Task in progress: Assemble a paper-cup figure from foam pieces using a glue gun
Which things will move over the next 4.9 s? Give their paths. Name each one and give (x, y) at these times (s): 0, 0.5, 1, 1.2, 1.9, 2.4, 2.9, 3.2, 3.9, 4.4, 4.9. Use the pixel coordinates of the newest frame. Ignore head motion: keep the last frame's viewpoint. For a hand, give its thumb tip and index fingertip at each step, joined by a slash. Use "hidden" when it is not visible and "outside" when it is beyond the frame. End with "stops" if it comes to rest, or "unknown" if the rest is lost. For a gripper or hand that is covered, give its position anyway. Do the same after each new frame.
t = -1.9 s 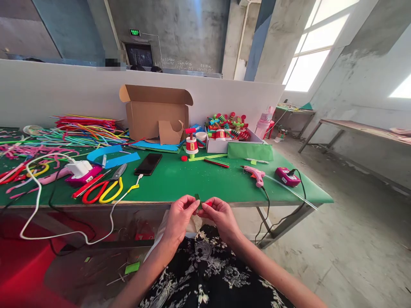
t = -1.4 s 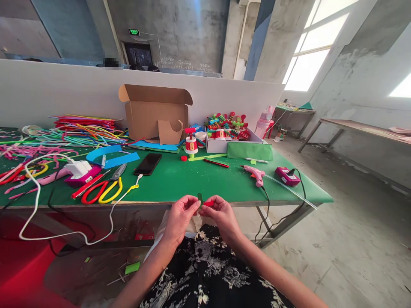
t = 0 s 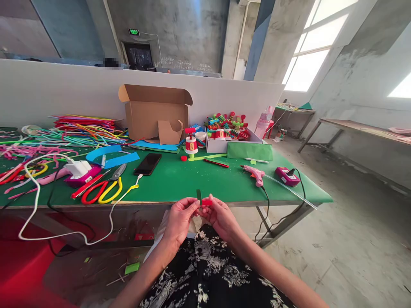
right hand: (209, 195)/(204, 201) (203, 203)/(204, 205) (202, 203)/(205, 206) (202, 203)/(204, 205) (199, 206)/(203, 207) (201, 202)/(203, 206) (204, 201)/(205, 205) (201, 203)/(201, 205) (208, 197)/(205, 202) (202, 203)/(203, 204) (204, 200)/(205, 203)

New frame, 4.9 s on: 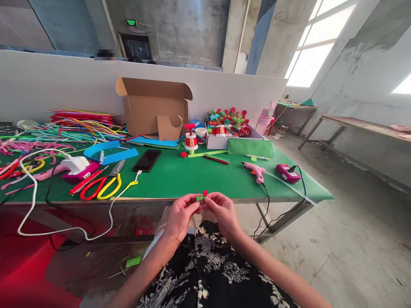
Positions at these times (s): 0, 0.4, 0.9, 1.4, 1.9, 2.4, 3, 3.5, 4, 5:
small folded red and green strip piece: (202, 198) (200, 199) (200, 198) (201, 198) (202, 198) (203, 197) (202, 196) (200, 158) (203, 154) (201, 158)
pink hot glue gun: (257, 170) (257, 170) (257, 170) (257, 170) (257, 170) (257, 170) (257, 170) (257, 170) (256, 166) (224, 158)
left hand: (205, 201)/(204, 198) (204, 198)/(200, 203) (206, 198)/(200, 201) (204, 198)/(200, 200) (204, 198)/(201, 200) (206, 198)/(202, 201) (204, 196)/(201, 196) (204, 157)/(200, 160) (207, 151)/(203, 154) (204, 157)/(200, 157)
right hand: (204, 197)/(206, 200) (201, 200)/(203, 201) (203, 199)/(204, 201) (207, 195)/(204, 197) (204, 198)/(204, 201) (203, 198)/(203, 200) (202, 198)/(205, 200) (198, 159)/(203, 161) (249, 167)/(252, 171) (221, 158)/(220, 161)

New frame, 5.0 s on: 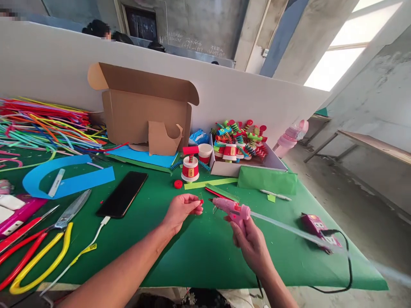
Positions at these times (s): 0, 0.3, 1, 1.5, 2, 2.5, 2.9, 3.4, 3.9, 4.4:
small folded red and green strip piece: (200, 202) (200, 202) (200, 202) (201, 203) (201, 202) (201, 202) (200, 203) (197, 198) (193, 192) (201, 193)
pink hot glue gun: (234, 210) (228, 212) (223, 213) (223, 213) (224, 213) (224, 212) (224, 213) (241, 209) (269, 222) (269, 226)
left hand: (205, 201)/(200, 200) (204, 202)/(200, 201) (206, 202)/(200, 201) (205, 202)/(200, 201) (206, 202)/(200, 201) (205, 202)/(200, 202) (205, 202)/(200, 202) (198, 200)/(198, 196) (195, 196)/(193, 192) (205, 194)/(199, 190)
right hand: (232, 222)/(228, 216) (227, 224)/(223, 220) (224, 224)/(219, 217) (225, 224)/(219, 218) (225, 225)/(220, 220) (225, 225)/(221, 221) (225, 226)/(222, 225) (237, 218)/(234, 223) (268, 226)/(277, 241) (216, 178)/(210, 183)

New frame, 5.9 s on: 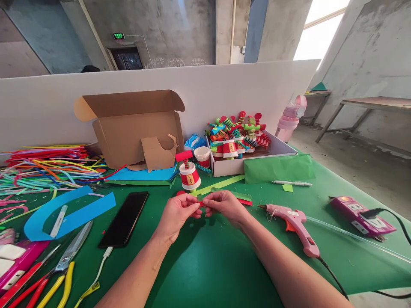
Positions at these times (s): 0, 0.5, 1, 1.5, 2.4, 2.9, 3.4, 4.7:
left hand: (206, 204)/(200, 203) (202, 204)/(200, 202) (203, 200)/(198, 202) (196, 197)/(195, 198) (198, 199)/(198, 201) (197, 199)/(200, 201) (198, 202)/(204, 200) (192, 199)/(197, 200)
right hand: (201, 200)/(202, 205) (201, 200)/(203, 205) (200, 201)/(203, 206) (197, 199)/(197, 201) (196, 199)/(204, 205) (196, 200)/(203, 205) (198, 199)/(205, 203) (216, 185)/(217, 189)

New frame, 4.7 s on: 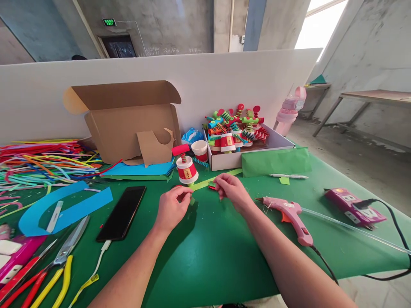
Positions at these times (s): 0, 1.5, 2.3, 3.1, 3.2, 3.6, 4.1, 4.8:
small folded red and green strip piece: (191, 193) (194, 188) (196, 188) (198, 195) (201, 195) (193, 197) (200, 190) (203, 186)
scissors with red and yellow handles: (55, 266) (55, 266) (55, 266) (55, 266) (55, 266) (55, 266) (109, 248) (166, 228)
left hand: (190, 193)/(194, 194) (200, 191)/(200, 189) (197, 192)/(191, 190) (184, 189)/(185, 185) (179, 188)/(180, 185) (35, 298)/(45, 282) (117, 265)/(123, 235) (153, 237)/(167, 208)
right hand: (213, 179)/(215, 183) (197, 192)/(195, 187) (199, 192)/(196, 189) (196, 195)/(201, 196) (196, 194)/(202, 195) (194, 196)/(196, 193) (200, 191)/(201, 188) (204, 187)/(204, 185)

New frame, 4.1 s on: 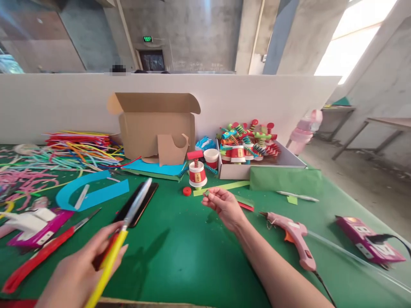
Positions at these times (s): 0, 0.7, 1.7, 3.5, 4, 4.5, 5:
scissors with red and yellow handles: (121, 233) (171, 224) (173, 223) (147, 221) (114, 232) (49, 254) (49, 254)
left hand: (125, 249)/(134, 223) (159, 230)/(175, 206) (161, 229)/(177, 206) (146, 231)/(157, 210) unknown

